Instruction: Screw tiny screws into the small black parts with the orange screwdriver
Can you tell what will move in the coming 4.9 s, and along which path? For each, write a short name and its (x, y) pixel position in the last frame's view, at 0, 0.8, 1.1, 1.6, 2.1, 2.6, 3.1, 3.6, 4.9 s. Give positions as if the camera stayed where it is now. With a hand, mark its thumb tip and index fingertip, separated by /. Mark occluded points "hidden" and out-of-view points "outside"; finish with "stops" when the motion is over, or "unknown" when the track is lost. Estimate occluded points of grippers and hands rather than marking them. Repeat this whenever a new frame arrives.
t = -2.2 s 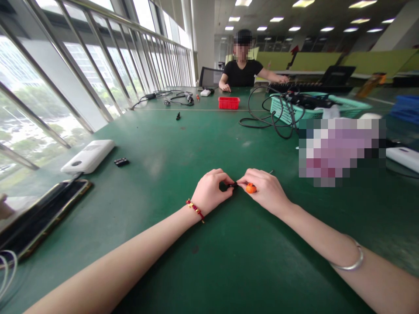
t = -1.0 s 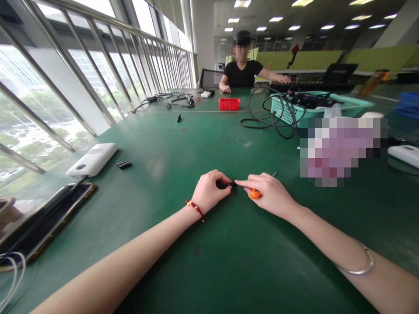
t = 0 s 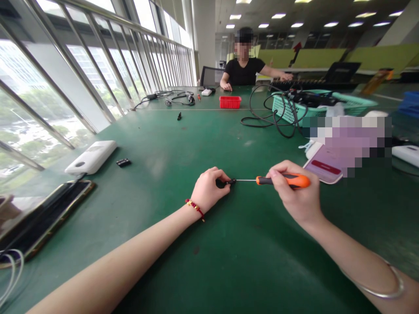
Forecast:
orange and black screwdriver: (275, 181) (274, 182) (268, 169) (273, 178) (273, 179) (273, 176) (270, 172) (267, 171) (274, 186)
right hand: (270, 172)/(270, 183) (269, 173)/(271, 164) (266, 176)/(277, 156) (266, 176)/(278, 154) (264, 177)/(274, 154) (263, 178)/(277, 150) (260, 180)/(275, 148) (260, 181)/(273, 151) (260, 180)/(264, 169)

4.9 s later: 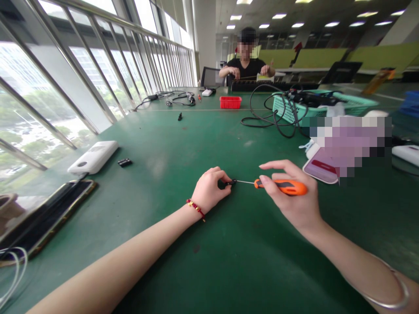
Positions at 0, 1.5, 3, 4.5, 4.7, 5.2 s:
orange and black screwdriver: (273, 185) (271, 186) (261, 190) (259, 192) stops
right hand: (259, 179)/(263, 168) (261, 181)/(260, 174) (250, 190)/(252, 180) (252, 194)/(265, 156) (250, 194)/(250, 176) (250, 196)/(247, 182)

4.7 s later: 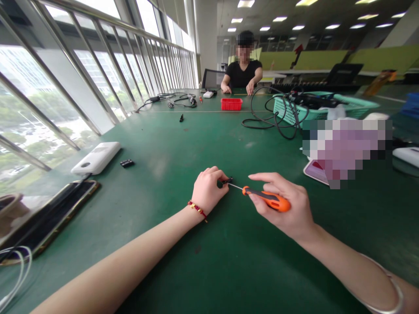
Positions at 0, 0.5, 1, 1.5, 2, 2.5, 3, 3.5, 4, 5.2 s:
orange and black screwdriver: (261, 195) (260, 195) (261, 194) (261, 193) (262, 194) (261, 195) (260, 196) (261, 196) (269, 189) (250, 184)
small black plastic part: (228, 181) (229, 181) (229, 181) (228, 180) (228, 180) (228, 180) (228, 181) (228, 181) (227, 179) (235, 186)
left hand: (225, 184)/(227, 184) (225, 184)/(228, 184) (225, 184)/(227, 184) (225, 184)/(227, 184) (225, 184)/(227, 184) (226, 184)/(227, 184) (225, 184)/(228, 184) (225, 184)/(227, 184) (225, 182)/(227, 181) (234, 190)/(235, 188)
right hand: (251, 196)/(251, 177) (251, 197)/(248, 183) (252, 193)/(250, 180) (250, 195)/(251, 183) (251, 196)/(251, 179) (250, 195)/(250, 179) (252, 195)/(252, 179) (251, 196)/(250, 186) (260, 193)/(253, 186) (243, 189)/(240, 186)

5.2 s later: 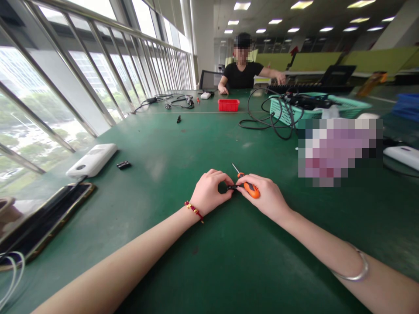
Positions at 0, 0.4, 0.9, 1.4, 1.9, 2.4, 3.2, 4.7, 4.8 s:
orange and black screwdriver: (247, 184) (248, 183) (260, 172) (256, 175) (255, 175) (255, 175) (253, 177) (243, 185) (243, 185)
small black plastic part: (232, 187) (234, 185) (222, 185) (147, 183) (143, 181) (144, 181) (146, 181) (235, 190) (235, 190)
left hand: (231, 190)/(232, 188) (232, 188)/(233, 187) (218, 190)/(220, 190) (147, 188)/(144, 187) (143, 182)/(138, 181) (144, 184)/(140, 182) (147, 184)/(142, 183) (234, 191)/(233, 192) (234, 192)/(233, 192)
right hand: (240, 189)/(237, 187) (241, 187)/(239, 184) (253, 175)/(249, 173) (250, 178)/(246, 177) (249, 179)/(245, 178) (248, 180)/(245, 179) (247, 182)/(243, 180) (241, 192)/(237, 192) (241, 192)/(237, 190)

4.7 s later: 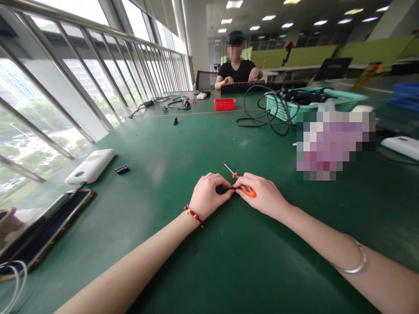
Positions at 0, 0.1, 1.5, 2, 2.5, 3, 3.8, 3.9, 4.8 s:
orange and black screwdriver: (241, 184) (241, 184) (269, 182) (248, 177) (242, 181) (239, 191) (238, 191) (237, 191) (272, 173)
right hand: (239, 191)/(235, 191) (239, 191)/(235, 189) (259, 180)/(265, 183) (253, 177)/(254, 163) (250, 189)/(247, 185) (240, 194)/(235, 193) (241, 193)/(235, 193) (240, 193)/(234, 192) (267, 168)/(272, 170)

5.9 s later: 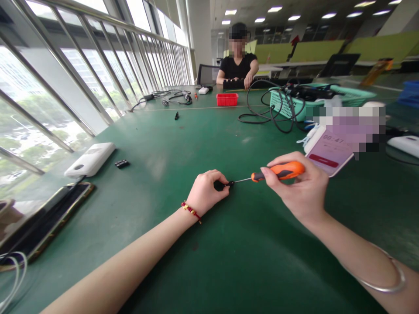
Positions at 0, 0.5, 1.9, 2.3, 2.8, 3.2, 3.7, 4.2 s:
right hand: (263, 170)/(271, 172) (263, 175)/(266, 169) (257, 176)/(259, 171) (257, 174)/(259, 171) (260, 176)/(266, 156) (257, 177)/(263, 159) (255, 174)/(257, 165) (256, 172)/(262, 163)

